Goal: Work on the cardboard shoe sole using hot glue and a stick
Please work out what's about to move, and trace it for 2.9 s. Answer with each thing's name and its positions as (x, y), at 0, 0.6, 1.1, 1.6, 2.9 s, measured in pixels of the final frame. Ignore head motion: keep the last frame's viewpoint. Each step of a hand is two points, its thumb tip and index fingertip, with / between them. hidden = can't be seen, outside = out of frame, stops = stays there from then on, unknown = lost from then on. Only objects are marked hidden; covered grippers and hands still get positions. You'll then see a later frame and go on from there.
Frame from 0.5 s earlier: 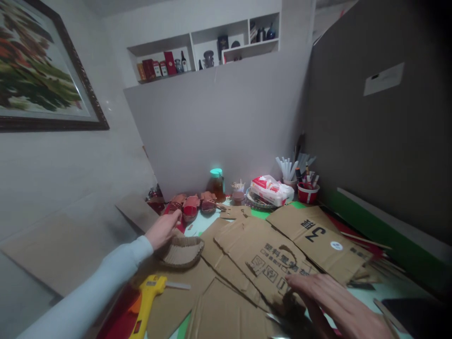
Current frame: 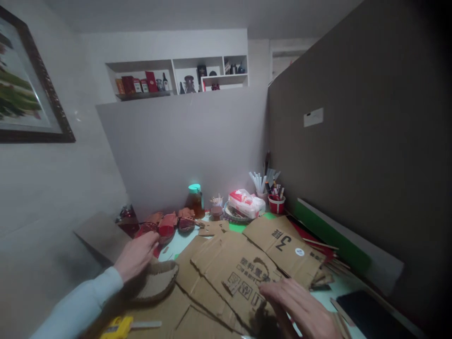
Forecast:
cardboard sheet with printed Chinese text: (237, 273) (237, 273) (237, 273) (237, 273) (228, 263)
left hand: (160, 244)/(158, 245) (193, 308)/(179, 333) unknown
right hand: (279, 300)/(262, 292) (274, 284)/(271, 272) (271, 290)/(270, 273) (268, 308)/(262, 288) (267, 328)/(261, 322)

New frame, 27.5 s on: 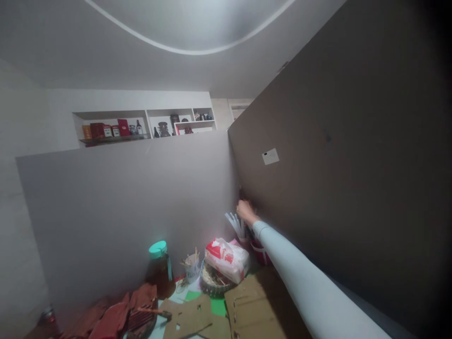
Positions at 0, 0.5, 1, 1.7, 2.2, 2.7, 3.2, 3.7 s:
long dark-handled paintbrush: (242, 215) (237, 189) outside hidden hidden hidden hidden hidden
clear plastic brush cap: hidden (233, 155) (80, 255) hidden hidden hidden hidden hidden
right hand: (233, 208)/(236, 204) (228, 174)/(230, 169) outside/(127, 308) unknown

